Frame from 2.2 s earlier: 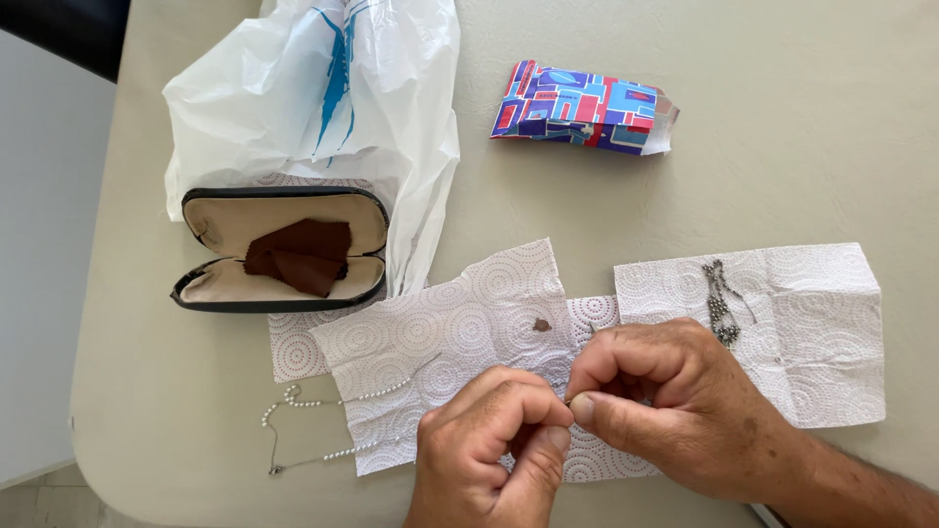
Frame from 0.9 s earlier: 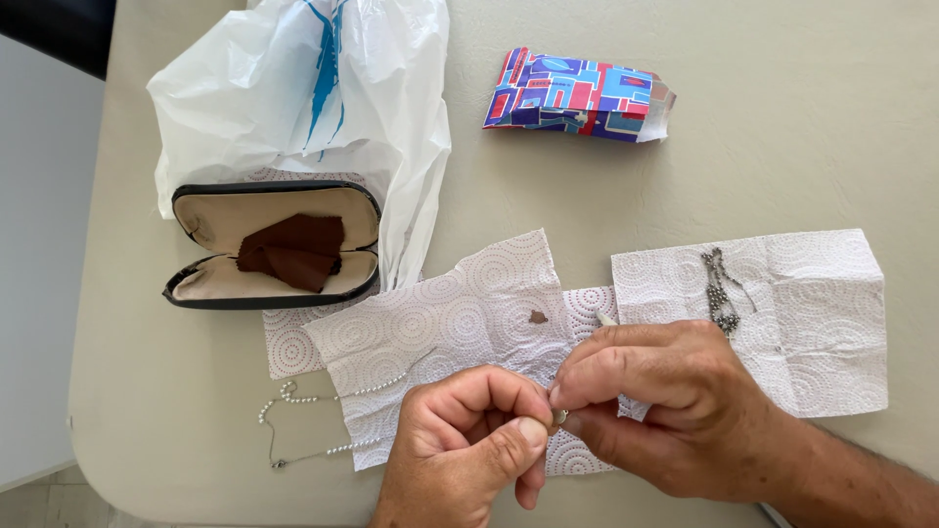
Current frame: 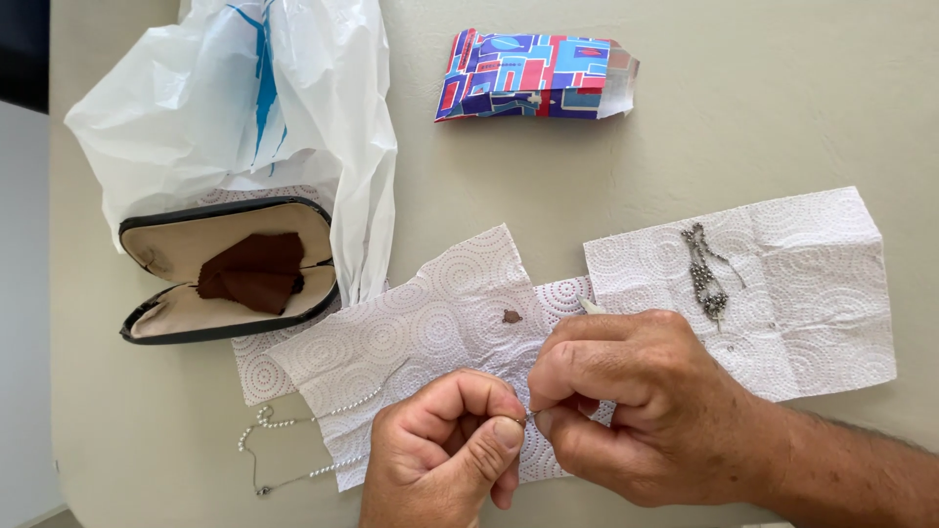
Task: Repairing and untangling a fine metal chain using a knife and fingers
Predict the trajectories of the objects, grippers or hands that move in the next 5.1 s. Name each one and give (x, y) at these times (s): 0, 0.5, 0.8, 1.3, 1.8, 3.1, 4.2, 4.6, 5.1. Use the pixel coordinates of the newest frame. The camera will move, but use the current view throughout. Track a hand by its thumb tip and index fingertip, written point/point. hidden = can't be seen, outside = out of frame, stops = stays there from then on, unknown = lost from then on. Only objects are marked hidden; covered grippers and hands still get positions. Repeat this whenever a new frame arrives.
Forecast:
left hand: (519, 418)/(518, 427) (519, 418)/(517, 426) (519, 414)/(517, 425) (517, 416)/(515, 429) (517, 417)/(516, 431) (519, 411)/(514, 418) (520, 412)/(512, 412) (513, 410)/(510, 406) (520, 411)/(518, 421)
right hand: (546, 399)/(551, 418) (548, 400)/(550, 418) (547, 400)/(555, 418) (549, 399)/(546, 414) (552, 396)/(545, 416) (546, 436)/(544, 415) (543, 433)/(548, 420) (540, 441)/(536, 416) (530, 415)/(544, 429)

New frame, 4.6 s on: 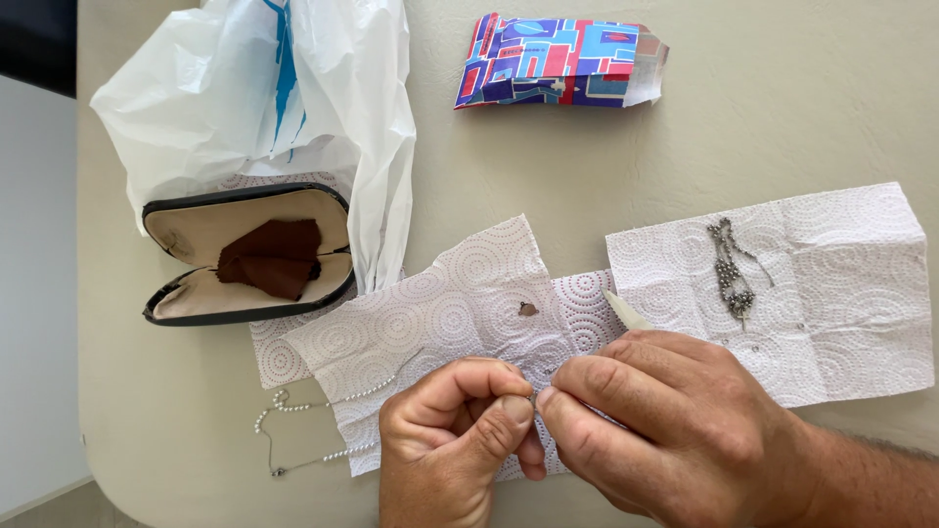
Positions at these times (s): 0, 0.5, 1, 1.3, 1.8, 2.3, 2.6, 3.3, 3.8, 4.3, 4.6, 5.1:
small metal pendant: (534, 397) (539, 412) (546, 414) (549, 416) (556, 418) (556, 410) (562, 409) (565, 417) (568, 420) (562, 413) (567, 424) (562, 417)
left hand: (527, 401)/(523, 398) (534, 402)/(532, 412) (550, 406)/(540, 420) (564, 417)/(549, 415) (570, 421)/(543, 423) (554, 415)/(551, 378) (572, 423)/(568, 388) (567, 410)/(557, 403) (560, 413)/(564, 420) (561, 414)/(559, 400) (563, 432)/(562, 432) (562, 422)/(559, 428)
right hand: (554, 433)/(551, 408) (544, 407)/(558, 422) (549, 419)/(576, 432) (561, 424)/(576, 436) (584, 426)/(589, 440) (591, 410)/(593, 432) (591, 405)/(598, 430) (600, 408)/(601, 430) (596, 408)/(602, 428) (597, 406)/(605, 429) (593, 412)/(596, 434) (580, 408)/(592, 429)

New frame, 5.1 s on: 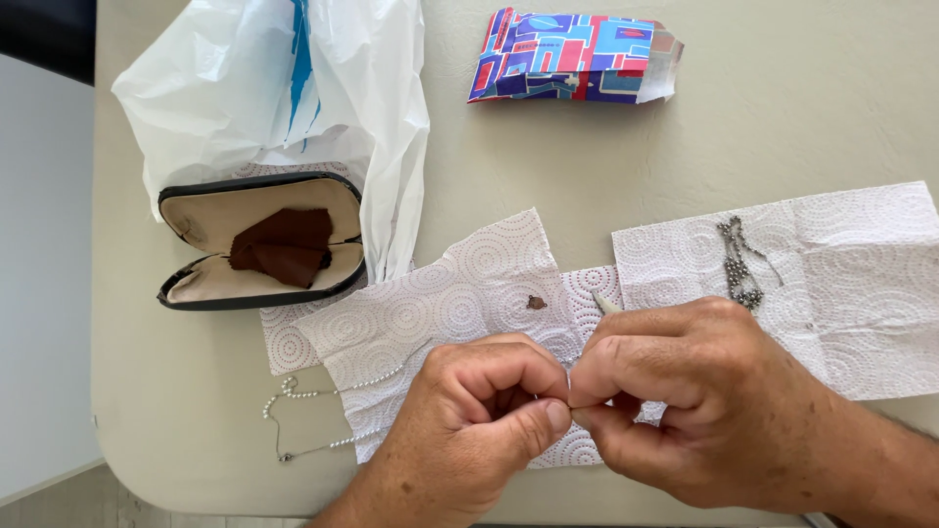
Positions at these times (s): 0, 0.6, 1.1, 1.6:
small metal pendant: (569, 408) (551, 402) (553, 377) hidden
left hand: (569, 413)/(566, 419) (538, 404)/(542, 403) (540, 380)/(542, 370) (531, 376)/(535, 381)
right hand: (588, 399)/(600, 419) (553, 410)/(572, 402) (549, 399)/(566, 366) (557, 390)/(565, 379)

